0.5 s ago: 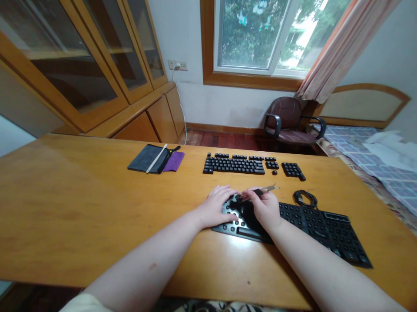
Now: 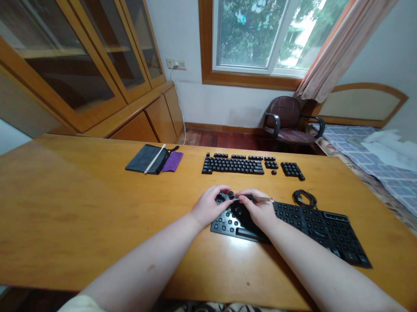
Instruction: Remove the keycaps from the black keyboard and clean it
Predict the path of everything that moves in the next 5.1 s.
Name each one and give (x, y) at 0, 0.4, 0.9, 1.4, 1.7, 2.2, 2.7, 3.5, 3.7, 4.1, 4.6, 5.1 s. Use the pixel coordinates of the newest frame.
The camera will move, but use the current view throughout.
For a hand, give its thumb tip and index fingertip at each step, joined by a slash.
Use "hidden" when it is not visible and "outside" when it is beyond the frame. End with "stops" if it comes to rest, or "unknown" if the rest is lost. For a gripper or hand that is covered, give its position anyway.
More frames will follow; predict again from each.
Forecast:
wire keycap puller: (250, 198) (248, 200) (245, 203) (244, 205) (250, 202) (248, 202) (250, 202) (250, 202) (250, 202) (250, 202) (252, 199) (275, 187)
small black keycap: (231, 195) (223, 197) (228, 196) (224, 188) (221, 170) (220, 177) (218, 175) (215, 173) stops
left hand: (231, 201)/(230, 191) (231, 201)/(230, 194) (229, 195)/(234, 191) (222, 187)/(224, 184) (221, 175)/(221, 171) (220, 180)/(221, 176) (219, 177)/(220, 174) (216, 175)/(216, 171) (216, 174)/(216, 171) (216, 175)/(216, 171) (229, 183)/(232, 181) (253, 245)/(253, 227)
right hand: (240, 196)/(236, 195) (237, 201)/(234, 199) (235, 204)/(231, 201) (232, 211)/(229, 207) (236, 203)/(233, 200) (237, 201)/(234, 199) (237, 202)/(234, 200) (237, 202)/(235, 199) (237, 202)/(234, 199) (237, 202)/(235, 199) (241, 200)/(236, 205) (268, 189)/(259, 194)

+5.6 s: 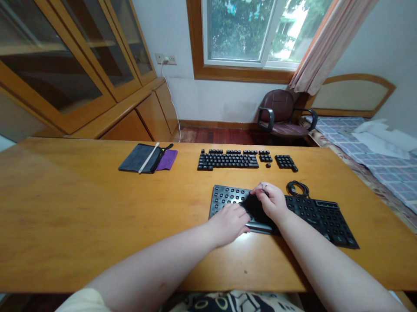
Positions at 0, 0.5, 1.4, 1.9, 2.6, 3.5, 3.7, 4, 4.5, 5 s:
wire keycap puller: (263, 190) (264, 189) (244, 201) (239, 207) (245, 220) (261, 213) (261, 213) (297, 187) (288, 181) (286, 183)
black spacebar keycap: (254, 227) (254, 227) (254, 227) (254, 227) hidden (250, 220) (249, 219) (254, 222) (229, 187) (219, 182)
left hand: (251, 233)/(246, 222) (250, 232)/(249, 222) (240, 231)/(237, 191) (239, 232)/(238, 191) (243, 233)/(245, 199) (251, 232)/(253, 209) (252, 224)/(254, 205) (247, 225)/(254, 217) (221, 190)/(224, 184) (208, 183)/(212, 175)
right hand: (257, 190)/(251, 196) (258, 187)/(253, 194) (236, 203)/(239, 210) (229, 216)/(233, 218) (233, 231)/(237, 226) (251, 221)/(246, 217) (252, 224)/(245, 219) (292, 186)/(276, 190) (290, 175)/(276, 181) (283, 178)/(272, 183)

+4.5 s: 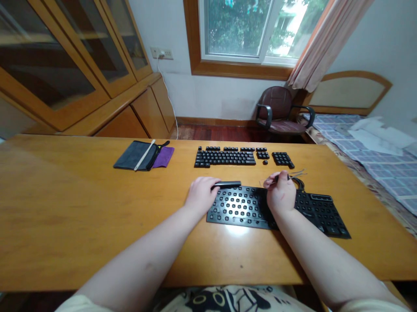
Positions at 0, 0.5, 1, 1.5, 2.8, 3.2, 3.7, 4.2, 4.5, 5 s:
black spacebar keycap: (225, 184) (215, 178) (220, 178) (224, 168) stops
left hand: (218, 187)/(222, 181) (205, 180)/(209, 172) (235, 190)/(226, 176) (237, 181)/(229, 166) (238, 180)/(228, 165) (238, 180)/(229, 165) (188, 151)/(189, 148) (186, 152)/(191, 148) (188, 151)/(193, 148) (234, 174)/(236, 172)
right hand: (286, 171)/(273, 177) (279, 175)/(269, 180) (273, 175)/(265, 181) stops

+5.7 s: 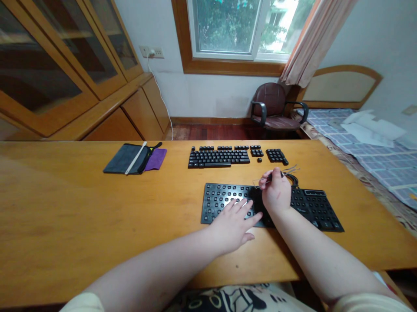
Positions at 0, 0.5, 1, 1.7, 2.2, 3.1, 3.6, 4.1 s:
wire keycap puller: (279, 175) (279, 175) (282, 175) (244, 201) (247, 208) (251, 215) (265, 206) (256, 182)
black keyboard: (268, 207) (267, 206) (259, 208) (244, 210) stops
small black keycap: hidden hidden (245, 226) (245, 226) (245, 226) (245, 226) (249, 219) (237, 187)
left hand: (256, 239)/(262, 215) (256, 246)/(262, 223) (243, 243)/(254, 228) (242, 218)/(247, 203) (241, 216)/(245, 202) (242, 216)/(247, 199) (242, 216)/(247, 200) (235, 194)/(232, 176)
right hand: (278, 169)/(266, 176) (277, 169)/(267, 176) (280, 170)/(269, 178) (233, 213)/(237, 215) (243, 227)/(244, 222) (241, 230)/(242, 228) (249, 219)/(245, 218) (241, 182)/(240, 183)

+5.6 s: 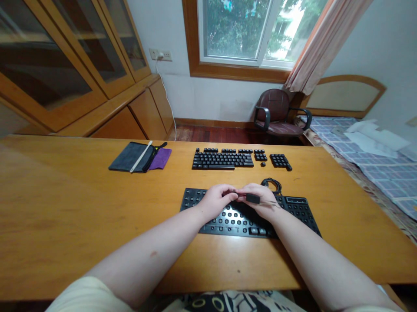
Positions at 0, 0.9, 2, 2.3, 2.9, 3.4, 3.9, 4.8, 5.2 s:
wire keycap puller: (253, 198) (255, 196) (248, 198) (250, 196) (250, 165) (246, 166) (246, 166) (245, 166) (267, 175)
small black keycap: (231, 194) (236, 192) (233, 193) (238, 193) (242, 170) (239, 170) stops
left hand: (238, 196)/(240, 196) (240, 200)/(240, 188) (239, 198)/(232, 190) (240, 197)/(235, 195) (230, 187)/(232, 186) (231, 188)/(234, 186) (231, 188)/(234, 187) (231, 189)/(234, 187) (244, 213)/(250, 200)
right hand: (240, 200)/(235, 194) (243, 194)/(239, 192) (242, 199)/(236, 196) (239, 198)/(239, 195) (245, 172)/(245, 169) (242, 170)/(241, 169) (239, 169)/(239, 168) (238, 168)/(238, 168) (265, 167)/(256, 178)

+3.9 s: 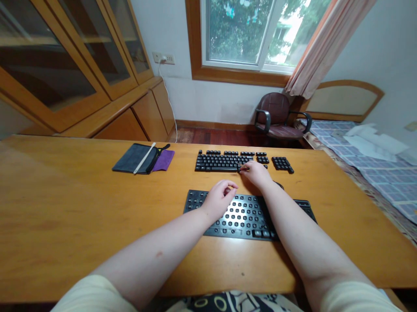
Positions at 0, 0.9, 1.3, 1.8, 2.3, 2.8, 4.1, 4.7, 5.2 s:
wire keycap puller: (248, 168) (247, 168) (270, 177) (254, 214) (266, 230) (264, 228) (265, 197) (260, 202) (259, 207)
small black keycap: (257, 233) (257, 233) (257, 233) (257, 233) (257, 233) (257, 233) (248, 200) (239, 200) (238, 198)
left hand: (234, 190)/(237, 189) (234, 191)/(237, 189) (247, 215)/(253, 202) (241, 223)/(250, 205) (245, 216)/(251, 202) (245, 216)/(252, 203) (245, 209)/(245, 199) (244, 208)/(245, 199) (245, 204)/(247, 197)
right hand: (241, 171)/(241, 170) (240, 170)/(240, 170) (268, 169)/(259, 181) (242, 227)/(247, 228) (252, 245)/(256, 242) (247, 232)/(259, 239) (253, 195)/(251, 198) (249, 203)/(245, 201) (248, 208)/(240, 203)

